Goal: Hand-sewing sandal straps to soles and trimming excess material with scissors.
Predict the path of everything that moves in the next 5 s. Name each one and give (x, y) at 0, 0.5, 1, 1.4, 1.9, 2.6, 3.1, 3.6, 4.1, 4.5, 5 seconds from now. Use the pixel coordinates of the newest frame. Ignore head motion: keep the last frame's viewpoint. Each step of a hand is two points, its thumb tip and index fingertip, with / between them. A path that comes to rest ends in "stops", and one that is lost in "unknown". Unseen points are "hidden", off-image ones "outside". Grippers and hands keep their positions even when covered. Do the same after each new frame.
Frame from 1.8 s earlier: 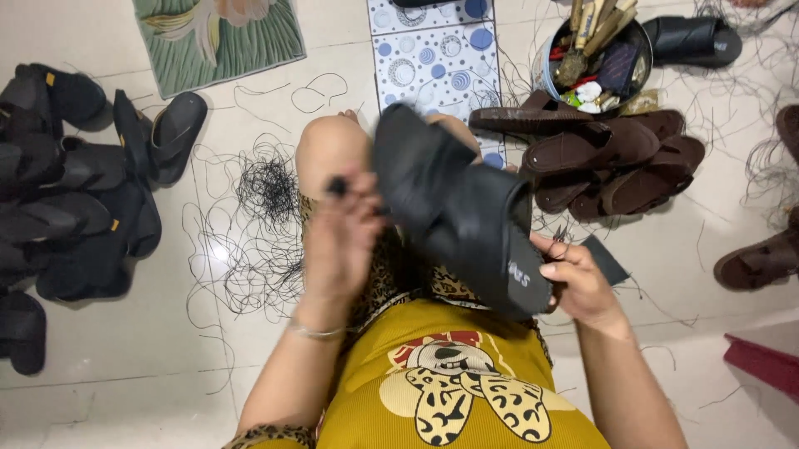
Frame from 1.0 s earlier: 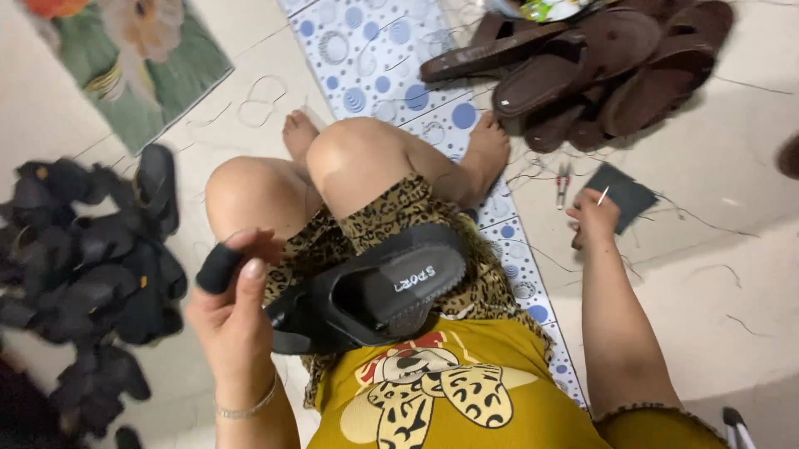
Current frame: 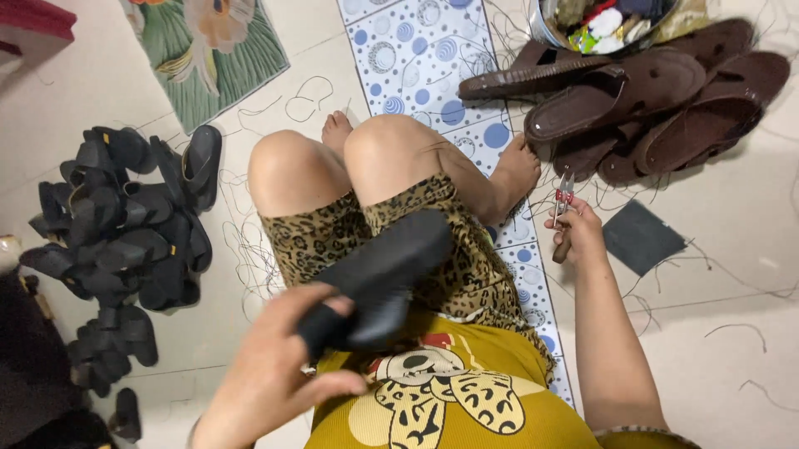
black cross-strap sandal: (372, 277) (365, 298) (386, 295) (376, 291) (384, 295) (426, 273) (393, 259) (406, 263) (421, 263) (412, 270) outside
red-handled thread snips: (563, 200) (543, 213) (463, 287) (415, 292) (429, 274) (322, 306) (323, 319) (250, 308) (408, 210) (458, 248) outside
wooden-handled awl: (562, 247) (560, 254) hidden hidden hidden (461, 270) hidden hidden hidden (520, 285) hidden
left hand: (370, 394)/(342, 305) (494, 277)/(438, 253) (425, 211)/(436, 224) (441, 213)/(447, 222) (386, 208)/(404, 214) (353, 314)/(336, 307) (282, 262)/(289, 264) (274, 266)/(276, 261) (52, 390)/(63, 390) (239, 304)/(221, 313) (286, 280)/(265, 277)
right hand: (564, 216)/(564, 198) (561, 201)/(567, 178) (516, 252)/(510, 232) (476, 257)/(487, 235) (490, 250)/(501, 231) (434, 279)/(421, 249) (413, 299)/(408, 270) (327, 270)/(326, 256) (477, 191)/(469, 157) (499, 247)/(504, 241) outside

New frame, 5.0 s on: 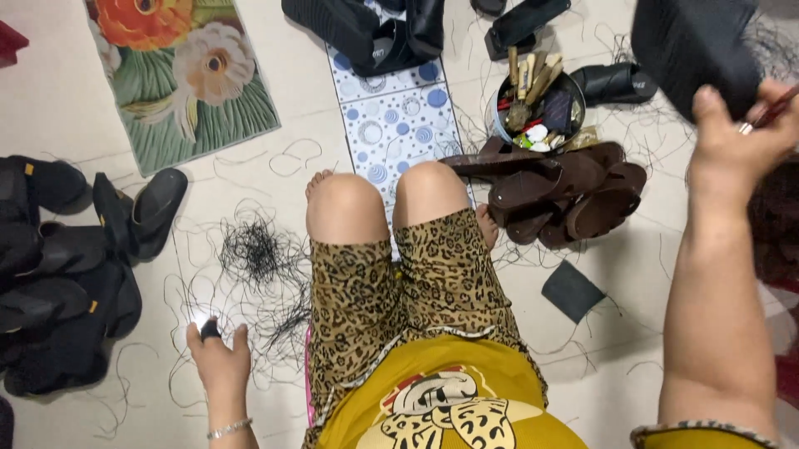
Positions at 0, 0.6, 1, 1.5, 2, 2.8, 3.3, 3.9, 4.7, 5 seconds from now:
black cross-strap sandal: (693, 50) (618, 168) (630, 101) (595, 127) (545, 104) stops
red-handled thread snips: (768, 110) (693, 211) (663, 134) (639, 163) (559, 181) (443, 201) hidden hidden hidden hidden
black cross-strap sandal: (387, 47) (387, 47) (387, 47) (387, 47) (387, 47) (387, 47) (387, 47) (388, 90) (357, 128) (363, 170)
left hand: (242, 329)/(214, 326) (318, 248)/(287, 220) (319, 253)/(285, 220) (326, 253)/(295, 220) (327, 252)/(297, 221) (327, 219)/(323, 226) (324, 217)/(328, 234) (326, 225)/(329, 239) (351, 218)/(331, 213) (408, 263)/(340, 202)
right hand: (712, 95)/(758, 89) (656, 201)/(679, 199) (642, 137)/(668, 134) (620, 166)/(645, 160) (552, 187)/(560, 171) (453, 204)/(453, 196) (388, 116)/(398, 101) (407, 125)/(413, 113) (419, 157)/(415, 149) (450, 168)/(444, 172)

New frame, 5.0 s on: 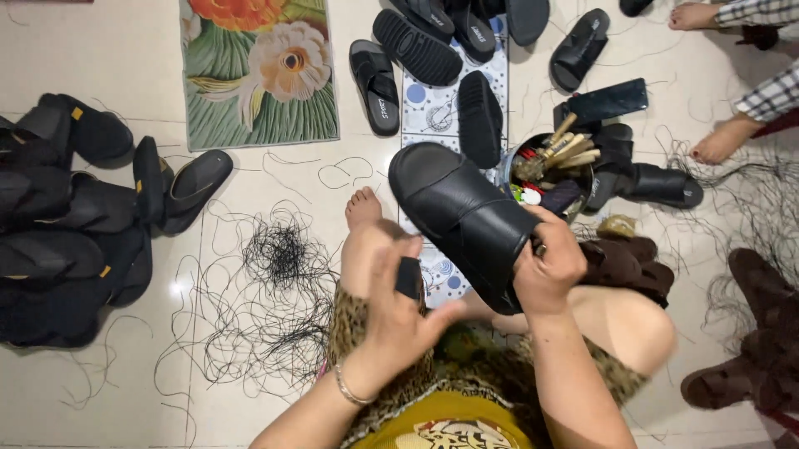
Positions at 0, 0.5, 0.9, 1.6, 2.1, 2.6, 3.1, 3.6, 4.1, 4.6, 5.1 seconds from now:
wooden-handled awl: hidden hidden hidden (561, 403) (547, 401) (538, 394) (522, 378) (541, 373) (568, 389) stops
black cross-strap sandal: (464, 224) (487, 290) (497, 298) (484, 286) (487, 284) (485, 278) (481, 266) (503, 267) stops
strand of black thread: hidden hidden hidden hidden hidden hidden hidden hidden (308, 309) (267, 280) (140, 391)
left hand: (475, 303)/(423, 237) (474, 335)/(455, 278) (485, 364)/(471, 336) (479, 368)/(477, 339) (483, 366)/(481, 341) (486, 366)/(480, 341) (490, 362)/(478, 332) (431, 362)/(438, 363) (328, 318)/(318, 320) (257, 283)/(260, 272) (164, 377)/(104, 347)
right hand: (526, 221)/(520, 224) (523, 343)/(552, 276) (491, 358)/(533, 306) (557, 346)/(570, 301) (541, 398)/(523, 378) (544, 395)/(516, 377) (531, 377)/(514, 371) (565, 365)/(557, 341) (655, 338)/(639, 322) (658, 334)/(640, 323) (653, 339)/(632, 315)

